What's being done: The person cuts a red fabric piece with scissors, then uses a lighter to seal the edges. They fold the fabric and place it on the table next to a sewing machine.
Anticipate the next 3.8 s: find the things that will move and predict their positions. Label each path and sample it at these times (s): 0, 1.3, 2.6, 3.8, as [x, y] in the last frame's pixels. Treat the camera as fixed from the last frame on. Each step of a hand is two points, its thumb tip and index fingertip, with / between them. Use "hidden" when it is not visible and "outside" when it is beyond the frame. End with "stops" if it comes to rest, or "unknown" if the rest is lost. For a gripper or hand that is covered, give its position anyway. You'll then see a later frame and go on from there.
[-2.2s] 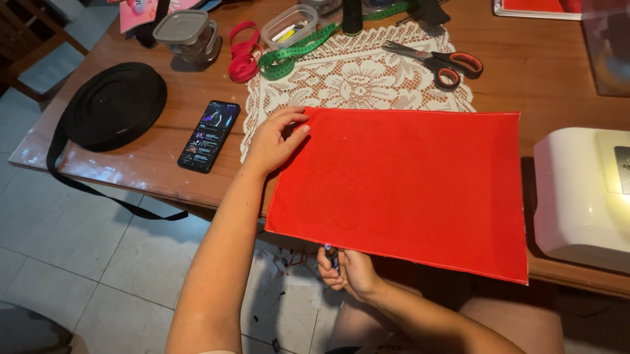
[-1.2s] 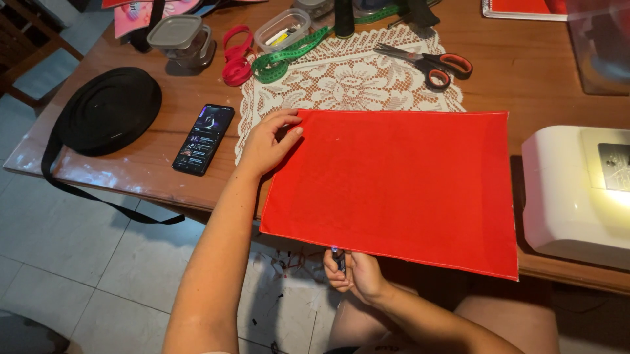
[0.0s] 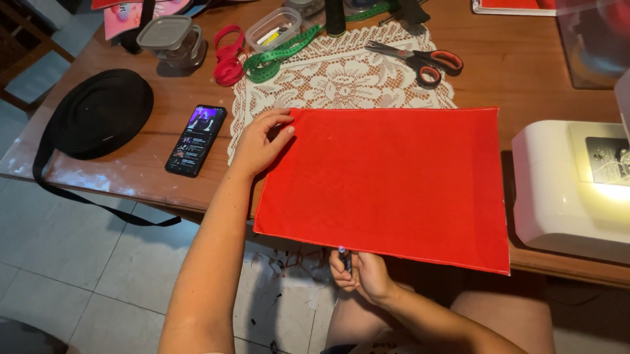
blue and yellow lighter: [345, 260] [357, 261] [374, 264] [391, 269]
right hand: [346, 244]/[343, 270] [357, 250]/[355, 272] [374, 252]/[371, 276] [392, 257]/[389, 280]

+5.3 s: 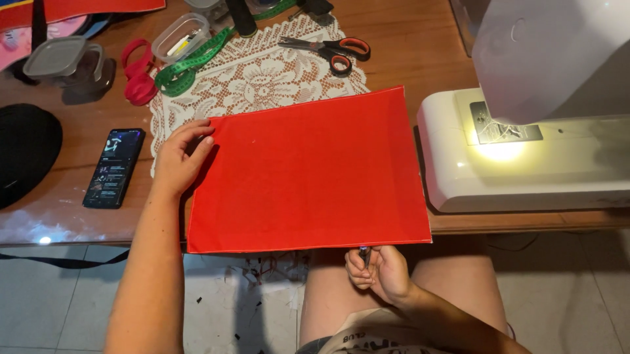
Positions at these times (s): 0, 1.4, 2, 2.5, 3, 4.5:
blue and yellow lighter: [365, 256] [396, 255] [408, 253] [421, 252] [363, 262] [363, 255]
right hand: [366, 243]/[364, 268] [396, 245]/[393, 268] [410, 245]/[405, 269] [422, 247]/[418, 269] [364, 250]/[361, 275] [365, 244]/[361, 268]

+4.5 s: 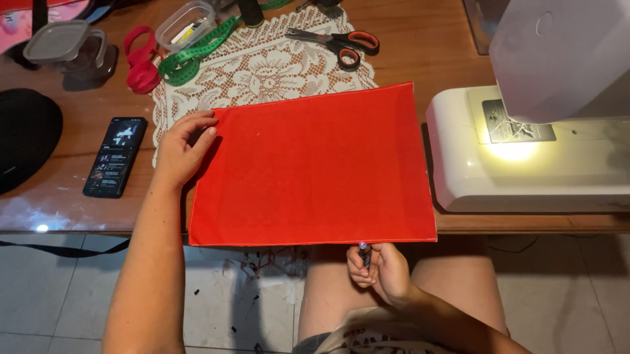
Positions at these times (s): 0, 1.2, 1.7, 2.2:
blue and yellow lighter: [365, 255] [313, 212] [253, 82] [244, 55]
right hand: [367, 243]/[362, 267] [327, 218]/[323, 217] [262, 71]/[261, 68] [227, 130]/[231, 127]

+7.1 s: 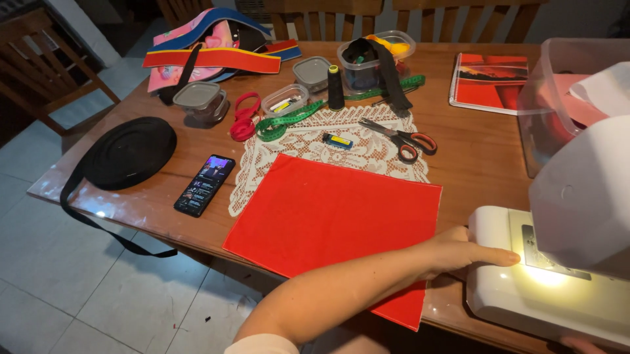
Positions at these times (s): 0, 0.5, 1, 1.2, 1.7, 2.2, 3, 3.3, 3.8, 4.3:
white sewing machine extension table: [527, 293] [526, 298] [448, 294] [399, 222] [468, 125] [467, 126] [477, 125] stops
left hand: [515, 259]/[510, 252] [518, 263]/[494, 257] [432, 252]/[422, 253] [376, 190]/[375, 187] [456, 94]/[439, 104] [453, 96]/[431, 108] [432, 286]/[412, 259] outside/[410, 294] [398, 315]/[398, 317] [384, 317]/[385, 318]

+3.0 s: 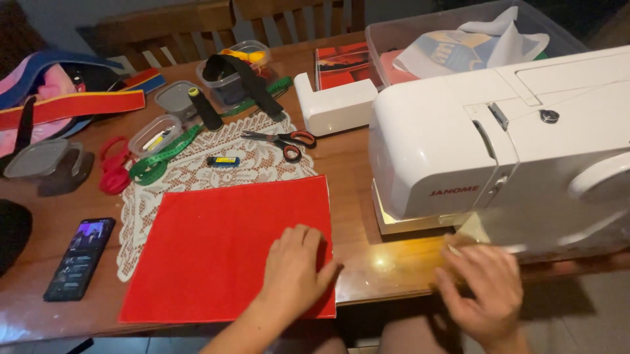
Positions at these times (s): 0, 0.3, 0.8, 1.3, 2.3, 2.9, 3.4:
left hand: [340, 261]/[318, 244] [349, 327]/[323, 276] [311, 302]/[310, 303] [297, 309]/[298, 309] [281, 319]/[279, 320] [274, 325]/[272, 328] [259, 324]/[257, 327]
right hand: [438, 268]/[448, 256] [359, 294]/[354, 284] [329, 292]/[329, 280] [319, 288]/[321, 277] [315, 283]/[319, 281] [316, 277]/[318, 274] [326, 266]/[325, 262]

